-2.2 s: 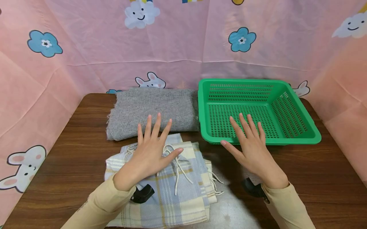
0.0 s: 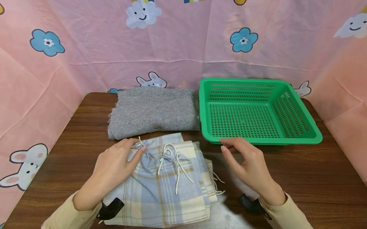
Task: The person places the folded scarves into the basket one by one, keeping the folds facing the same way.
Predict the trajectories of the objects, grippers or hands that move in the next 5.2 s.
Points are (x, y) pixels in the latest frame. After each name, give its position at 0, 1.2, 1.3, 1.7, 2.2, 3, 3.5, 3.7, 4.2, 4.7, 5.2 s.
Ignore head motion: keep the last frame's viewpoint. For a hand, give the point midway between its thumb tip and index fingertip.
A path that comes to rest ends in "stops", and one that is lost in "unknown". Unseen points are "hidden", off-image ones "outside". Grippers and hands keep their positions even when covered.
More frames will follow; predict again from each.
left hand: (137, 145) (122, 150) (121, 150) (116, 154) (114, 157) (111, 166) (113, 167) (113, 167) (114, 167) (117, 166) (123, 165)
right hand: (216, 146) (204, 159) (203, 160) (199, 164) (195, 167) (194, 167) (195, 166) (195, 166) (193, 168) (190, 169) (186, 170)

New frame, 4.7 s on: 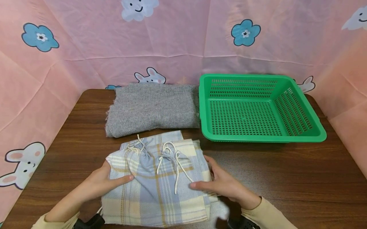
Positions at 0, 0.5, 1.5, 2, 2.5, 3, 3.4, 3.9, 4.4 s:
blue and cream plaid scarf: (158, 180) (157, 180) (159, 181) (159, 181) (158, 180) (157, 178) (154, 175) (152, 172) (148, 171)
left hand: (115, 165) (121, 164) (128, 169) (128, 172) (126, 169) (124, 166) (122, 166) (119, 164) (114, 162)
right hand: (189, 168) (186, 169) (184, 171) (183, 171) (185, 169) (184, 167) (184, 164) (184, 162) (181, 161)

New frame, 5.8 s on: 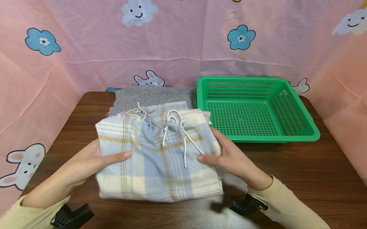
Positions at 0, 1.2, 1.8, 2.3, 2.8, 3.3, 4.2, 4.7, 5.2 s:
blue and cream plaid scarf: (160, 153) (175, 142) (183, 139) (190, 137) (195, 134) (201, 129) (213, 123) (224, 121) (232, 118)
left hand: (125, 145) (132, 137) (141, 136) (148, 134) (152, 131) (160, 124) (171, 117) (181, 118) (188, 114)
right hand: (192, 142) (208, 130) (216, 127) (222, 125) (226, 121) (233, 117) (244, 109) (254, 106) (261, 105)

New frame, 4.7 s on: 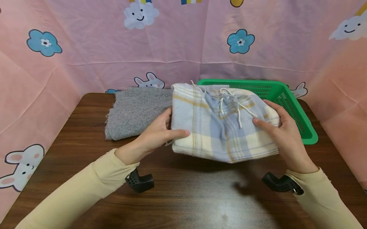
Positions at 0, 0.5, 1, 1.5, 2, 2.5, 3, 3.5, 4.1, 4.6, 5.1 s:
blue and cream plaid scarf: (224, 123) (232, 120) (236, 118) (239, 117) (244, 115) (247, 114) (247, 114) (247, 114) (247, 115) (247, 116) (246, 118)
left hand: (181, 119) (188, 116) (193, 112) (198, 110) (202, 106) (204, 102) (204, 105) (206, 108) (208, 107) (211, 112) (214, 113)
right hand: (253, 108) (260, 108) (263, 106) (267, 104) (269, 102) (271, 99) (271, 96) (269, 97) (268, 96) (265, 102) (265, 108)

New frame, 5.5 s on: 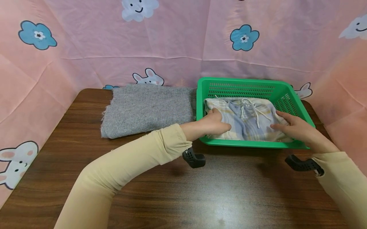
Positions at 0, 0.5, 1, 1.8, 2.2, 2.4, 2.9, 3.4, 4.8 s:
left hand: (216, 116) (219, 117) (221, 122) (219, 120) (216, 114) (213, 114) (202, 113) (188, 112) (160, 120)
right hand: (267, 116) (264, 125) (263, 127) (262, 122) (257, 119) (255, 118) (249, 117) (238, 114) (222, 111)

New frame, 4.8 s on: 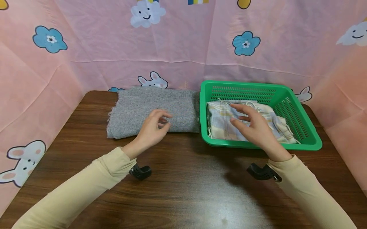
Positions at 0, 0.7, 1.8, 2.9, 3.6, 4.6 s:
left hand: (165, 121) (158, 119) (142, 116) (133, 114) (128, 113) (122, 111)
right hand: (224, 113) (216, 110) (194, 110) (176, 116) stops

